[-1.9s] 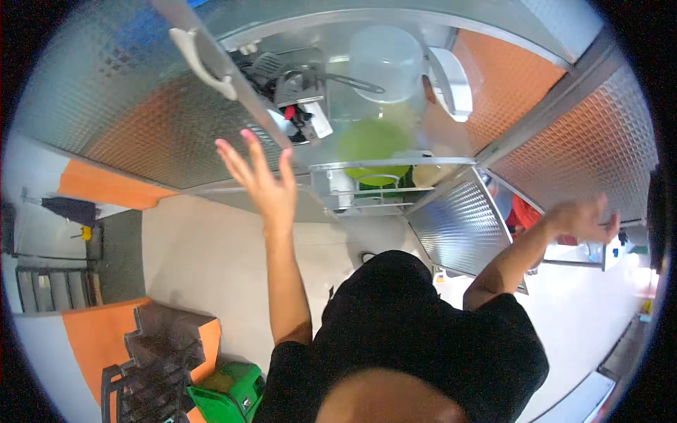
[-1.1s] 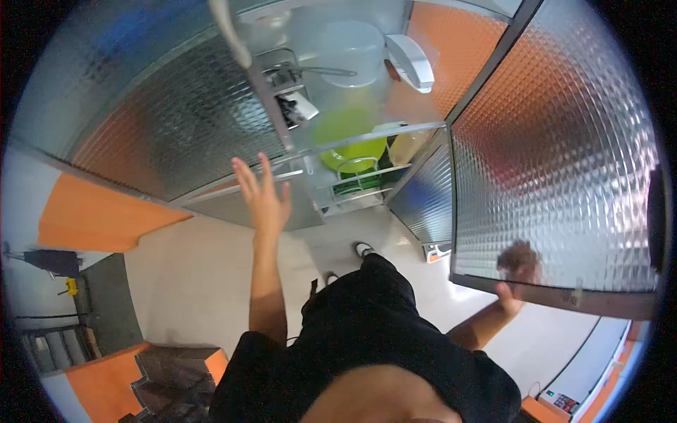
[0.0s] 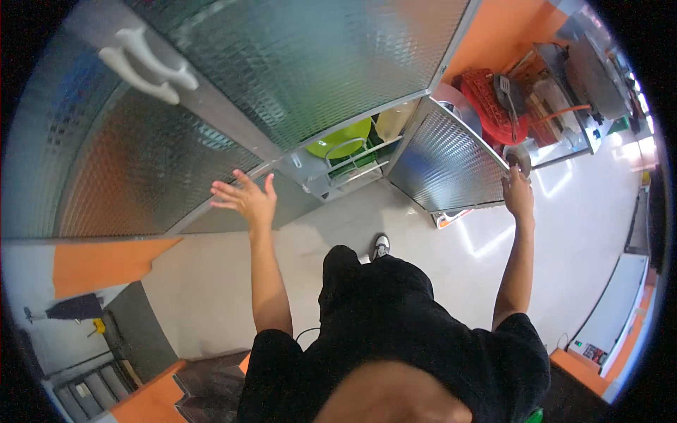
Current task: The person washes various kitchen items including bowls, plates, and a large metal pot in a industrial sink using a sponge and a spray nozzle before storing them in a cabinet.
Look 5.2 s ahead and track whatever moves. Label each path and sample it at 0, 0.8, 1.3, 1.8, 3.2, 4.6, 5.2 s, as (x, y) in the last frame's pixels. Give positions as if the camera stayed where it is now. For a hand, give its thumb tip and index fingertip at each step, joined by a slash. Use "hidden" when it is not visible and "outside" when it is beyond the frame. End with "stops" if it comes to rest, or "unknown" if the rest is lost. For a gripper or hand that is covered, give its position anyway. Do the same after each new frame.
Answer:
large textured glass cabinet door: (111, 159) (26, 143) (73, 145) stops
small textured glass cabinet door: (450, 161) (362, 155) stops
left hand: (270, 175)/(235, 171) (270, 180)/(239, 172) (317, 204)/(302, 192) (413, 232)/(409, 227) (557, 339)/(550, 338) outside outside
right hand: (505, 183)/(511, 169) (337, 157)/(345, 149) (398, 206)/(392, 207) (488, 260)/(484, 262) outside outside outside

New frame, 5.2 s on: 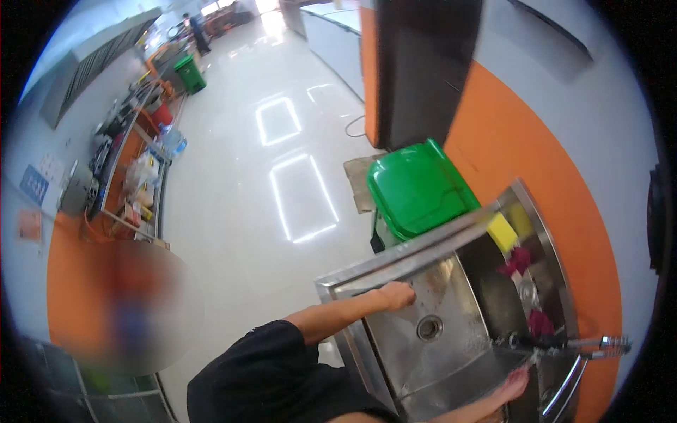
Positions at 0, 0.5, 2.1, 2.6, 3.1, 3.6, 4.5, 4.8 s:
blue bottle cap: hidden hidden (107, 188) (107, 187) (111, 147) (105, 155) (139, 242) (162, 281)
left hand: (404, 305)/(404, 301) (321, 215)/(323, 215) (126, 201)/(123, 203) (111, 194)/(109, 198) (118, 154)/(116, 154) (113, 158)/(111, 158) (177, 200)/(180, 202) (228, 203)/(230, 204)
right hand: (527, 374)/(527, 369) (476, 308)/(489, 313) (188, 137)/(191, 137) (200, 150)/(201, 151) (183, 118)/(183, 119) (111, 158)/(109, 164) (149, 235)/(150, 234) (170, 291)/(169, 294)

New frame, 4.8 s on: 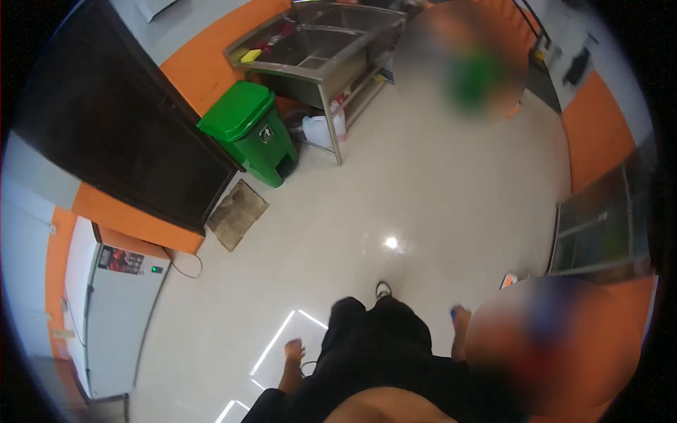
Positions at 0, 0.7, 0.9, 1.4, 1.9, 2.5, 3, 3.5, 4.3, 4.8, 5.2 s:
blue bottle cap: (454, 314) (329, 150) (303, 127) (229, 103) hidden hidden hidden hidden hidden hidden hidden
left hand: (302, 342)/(302, 343) (210, 196)/(220, 206) (209, 187)/(220, 198) (275, 187)/(287, 196) (301, 198)/(306, 202) (325, 251)/(333, 250) (404, 304)/(402, 302) (518, 375)/(515, 374) unknown
right hand: (454, 304)/(458, 304) (334, 154)/(342, 156) (309, 135)/(315, 134) (242, 110)/(237, 103) (246, 134)/(256, 133) (217, 238)/(216, 238) outside outside unknown

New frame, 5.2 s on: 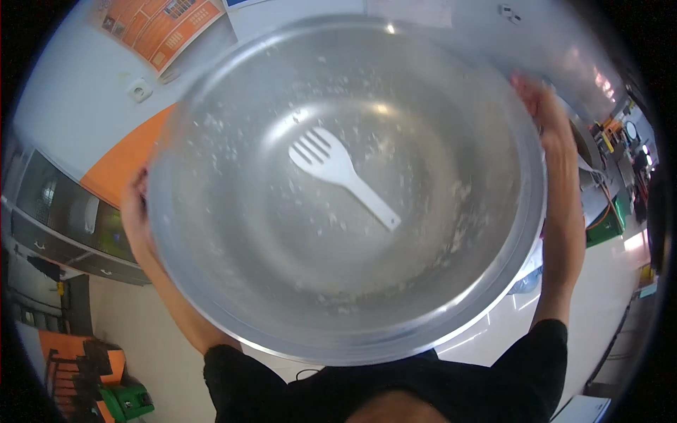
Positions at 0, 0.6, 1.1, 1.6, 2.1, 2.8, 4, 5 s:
large metal rice cooker pot: (347, 190) (111, 377) outside outside outside outside outside outside
left hand: (134, 170)/(149, 166) (86, 411)/(88, 400) outside outside outside outside outside outside

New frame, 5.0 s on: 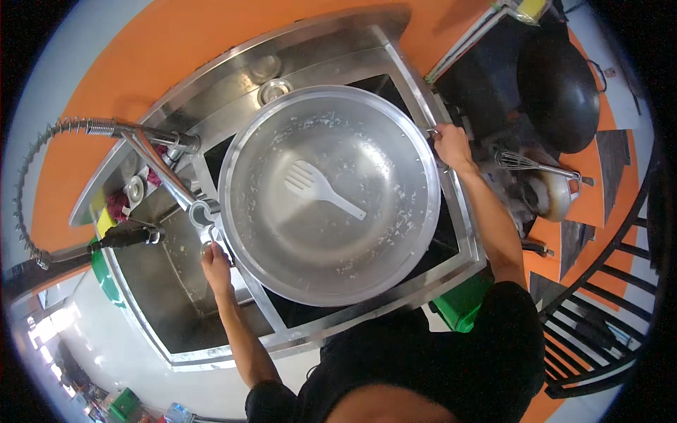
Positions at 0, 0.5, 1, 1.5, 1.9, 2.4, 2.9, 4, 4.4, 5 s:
round metal sink strainer: (274, 92) (274, 92) (274, 92) (258, 86) (211, 123) (224, 118) stops
left hand: (213, 242)/(222, 253) (216, 237)/(220, 242) (214, 240)/(220, 247) (218, 245)/(226, 255) (215, 245)/(225, 255) (213, 243)/(224, 252) (211, 243)/(219, 240) (215, 245)/(223, 247) (222, 237)/(226, 235) (210, 237)/(218, 228)
right hand: (437, 135)/(436, 129) (438, 115)/(441, 108) (342, 84)/(348, 70) (271, 78)/(268, 70) (233, 108)/(233, 103) (443, 150)/(446, 146) (437, 152)/(439, 148) (442, 139)/(445, 139) (340, 166)/(337, 152) (137, 246)/(138, 195)

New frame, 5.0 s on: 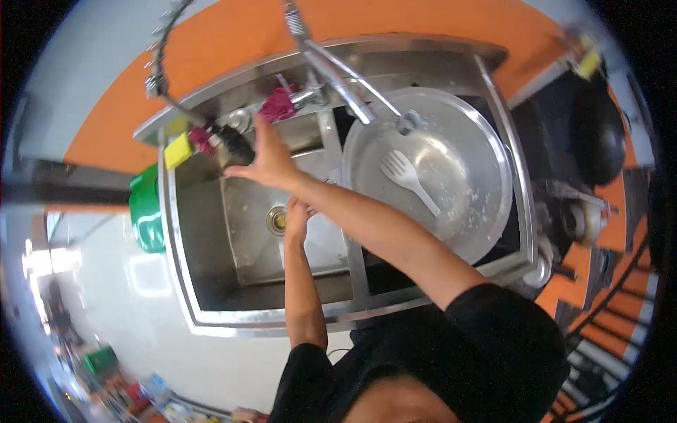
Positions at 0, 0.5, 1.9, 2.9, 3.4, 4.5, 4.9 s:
black spray nozzle on spring hose: (235, 144) (313, 148) (399, 160) (450, 127) (478, 130) (489, 138) (485, 155)
left hand: (308, 189)/(313, 186) (311, 186)/(327, 171) (358, 199)/(358, 175) (348, 178)/(359, 161) (441, 261)/(417, 267) (477, 217)/(469, 209) (393, 244)/(382, 242)
right hand: (236, 167)/(260, 117) (315, 169)/(307, 157) (377, 149)/(381, 167) (423, 128)/(426, 132) (461, 146)/(454, 127) (467, 149)/(477, 164) (459, 140)/(460, 165)

